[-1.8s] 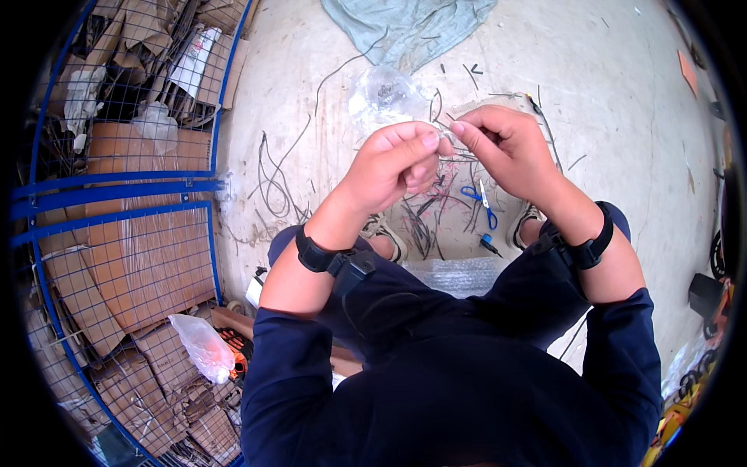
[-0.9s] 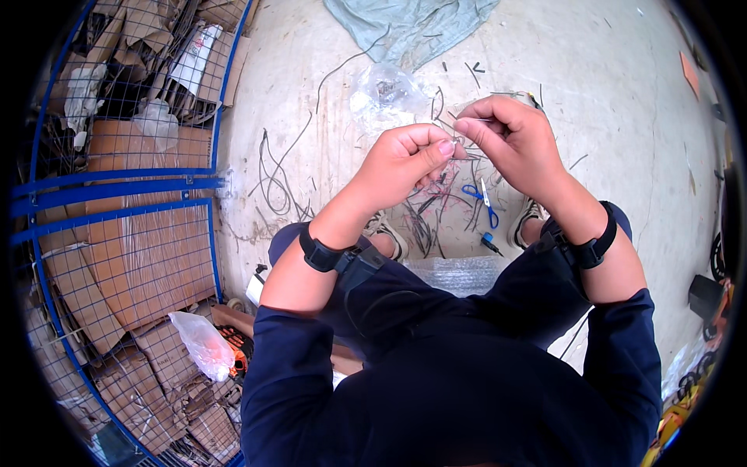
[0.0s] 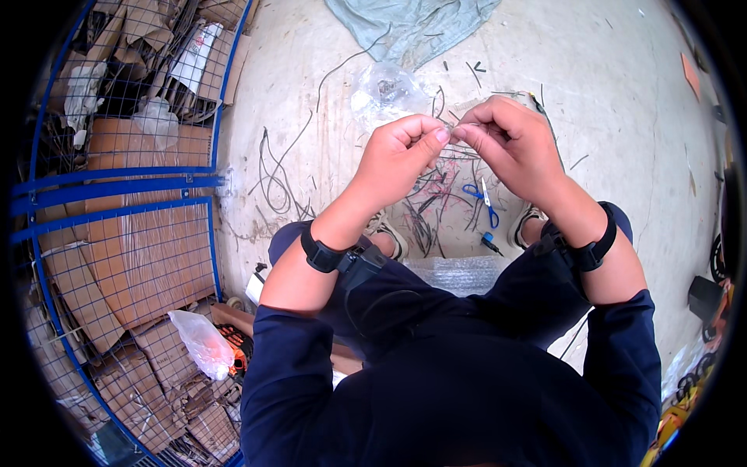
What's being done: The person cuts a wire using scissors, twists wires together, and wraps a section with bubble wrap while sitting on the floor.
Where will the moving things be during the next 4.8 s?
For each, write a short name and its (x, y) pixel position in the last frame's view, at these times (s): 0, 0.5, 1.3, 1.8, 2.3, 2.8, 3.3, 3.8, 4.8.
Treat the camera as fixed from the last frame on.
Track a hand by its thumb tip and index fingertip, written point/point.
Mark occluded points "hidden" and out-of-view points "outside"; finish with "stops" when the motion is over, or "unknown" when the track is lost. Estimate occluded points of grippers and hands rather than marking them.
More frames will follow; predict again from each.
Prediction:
thin metal wire strands: (451, 132) (437, 121) (454, 134) (456, 123) (438, 113) (443, 135) (447, 142) (454, 138) (456, 134)
left hand: (445, 131)/(453, 138) (417, 110)/(438, 116) (450, 135)/(461, 147) (443, 131)/(455, 139) (416, 117)/(437, 125) (440, 124)/(451, 127) (443, 135)/(449, 146) (450, 137)/(459, 149) (447, 139)/(460, 146)
right hand: (462, 133)/(467, 126) (461, 142)/(458, 138) (463, 128)/(472, 127) (467, 115)/(471, 118) (470, 112)/(459, 121) (452, 159)/(450, 159) (457, 152)/(460, 145) (462, 134)/(479, 143) (469, 115)/(473, 119)

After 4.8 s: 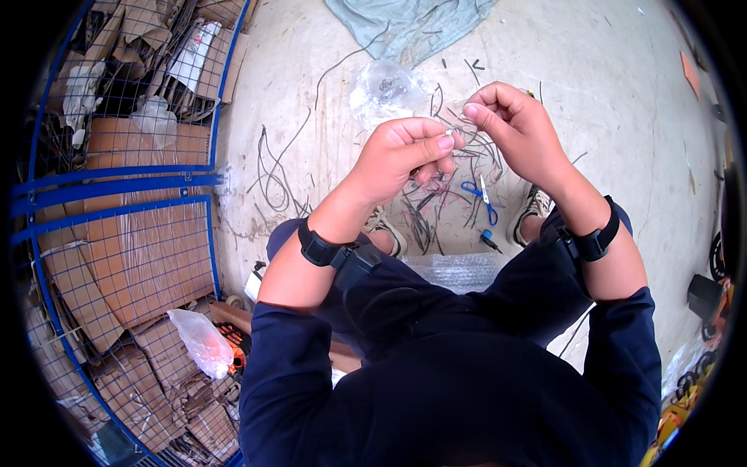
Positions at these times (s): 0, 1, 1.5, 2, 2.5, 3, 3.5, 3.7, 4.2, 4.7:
thin metal wire strands: (453, 130) (456, 132) (432, 116) (447, 129) (442, 115) (443, 130) (452, 125) (443, 126) (450, 130) (461, 145)
left hand: (444, 135)/(457, 142) (453, 136)/(462, 143) (420, 107)/(439, 112) (444, 130)/(451, 138) (424, 118)/(447, 127) (442, 129)/(446, 134) (443, 128)/(458, 139) (435, 119)/(449, 124) (449, 133)/(453, 142) (452, 150)/(462, 164)
right hand: (467, 111)/(470, 116) (465, 123)/(464, 120) (454, 144)/(446, 139) (461, 132)/(463, 128) (464, 117)/(461, 125) (455, 150)/(453, 146) (466, 126)/(466, 128) (457, 151)/(456, 148) (461, 134)/(467, 134) (461, 125)/(464, 132)

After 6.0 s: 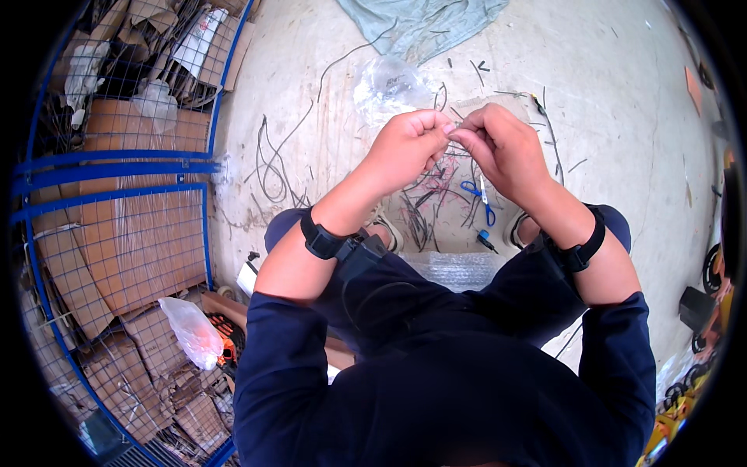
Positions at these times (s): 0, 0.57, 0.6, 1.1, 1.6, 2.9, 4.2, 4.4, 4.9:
thin metal wire strands: (449, 133) (459, 141) (459, 142) (463, 122) (465, 114) (473, 121) (468, 109) (462, 105) hidden
left hand: (452, 127)/(456, 138) (460, 146)/(465, 151) (460, 146)/(465, 150) (459, 126)/(459, 124) (459, 121)/(460, 120) (465, 124)/(463, 123) (456, 107)/(462, 118) (451, 102)/(457, 110) (398, 136)/(399, 138)
right hand: (456, 136)/(471, 132) (462, 132)/(467, 140) (463, 132)/(469, 140) (469, 118)/(474, 128) (472, 118)/(483, 126) (485, 113)/(486, 127) (479, 103)/(473, 117) (492, 89)/(479, 105) (489, 130)/(489, 117)

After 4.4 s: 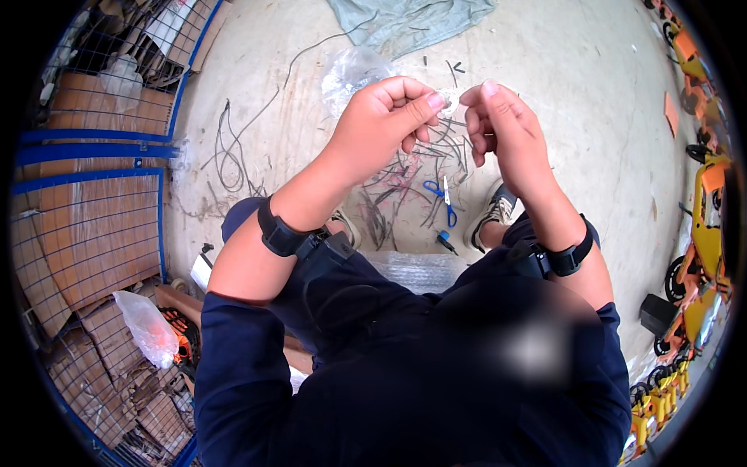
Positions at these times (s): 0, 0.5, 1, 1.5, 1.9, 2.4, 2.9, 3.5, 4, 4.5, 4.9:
clear plastic bag: (355, 75) (355, 75) (365, 69) (369, 74) (366, 79) (381, 52) (379, 41) (368, 64) stops
left hand: (435, 98)/(439, 108) (366, 130)/(366, 131) (363, 95)/(366, 96) (340, 83)/(321, 86) (351, 92)/(326, 91) (335, 31)/(337, 35) outside/(343, 2) (358, 50)/(345, 43) (156, 3)/outside (40, 228)/(43, 214) (219, 224)/(217, 226)
right hand: (481, 89)/(462, 105) (471, 132)/(471, 118) (472, 168)/(472, 139) (483, 178)/(481, 142) (475, 193)/(474, 150) (450, 201)/(446, 159) (425, 217)/(422, 193) (415, 226)/(411, 213) (407, 226)/(410, 205) (416, 170)/(421, 154) (483, 140)/(490, 139)

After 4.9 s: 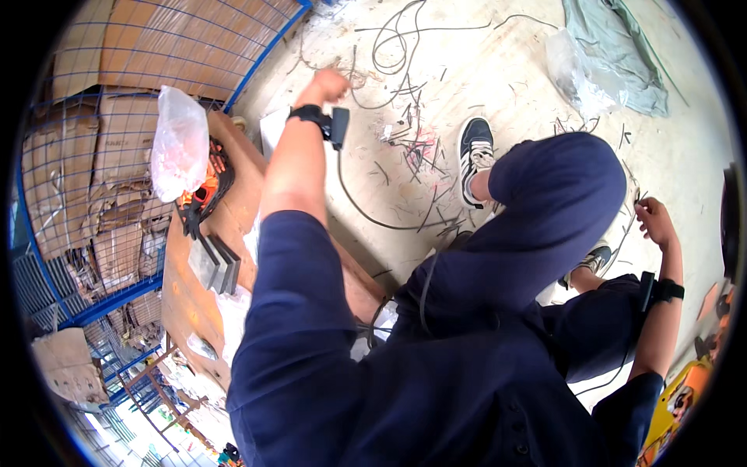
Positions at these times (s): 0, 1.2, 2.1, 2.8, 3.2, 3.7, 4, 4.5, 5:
black cable: (391, 39) (371, 26) outside hidden hidden hidden (709, 134) (608, 51) (577, 45)
left hand: (346, 92)/(340, 94) (309, 29)/(309, 32) unknown
right hand: (637, 204)/(638, 206) (635, 200)/(637, 200) (703, 277)/(704, 273) unknown

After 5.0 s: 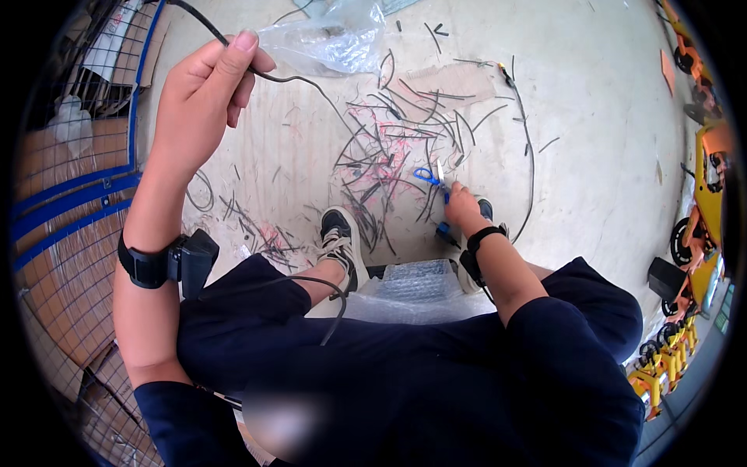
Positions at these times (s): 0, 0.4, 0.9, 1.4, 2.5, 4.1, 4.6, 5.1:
black cable: (247, 65) (265, 55) (256, 62) (253, 72) (269, 62) (293, 102) outside (64, 108)
blue-handled scissors: (440, 182) (440, 182) (436, 195) (434, 195) (433, 185) (534, 54) hidden hidden
left hand: (246, 35)/(264, 67) (256, 29)/(273, 57) (248, 27)/(264, 53) (251, 45)/(267, 73) (278, 36)/(283, 64) (331, 91)/(348, 105) unknown
right hand: (451, 203)/(456, 190) (450, 193)/(453, 188) (455, 180)/(459, 177) (421, 206)/(433, 209) (435, 209)/(441, 212) (582, 110)/(589, 94) (674, 65)/(664, 68) unknown

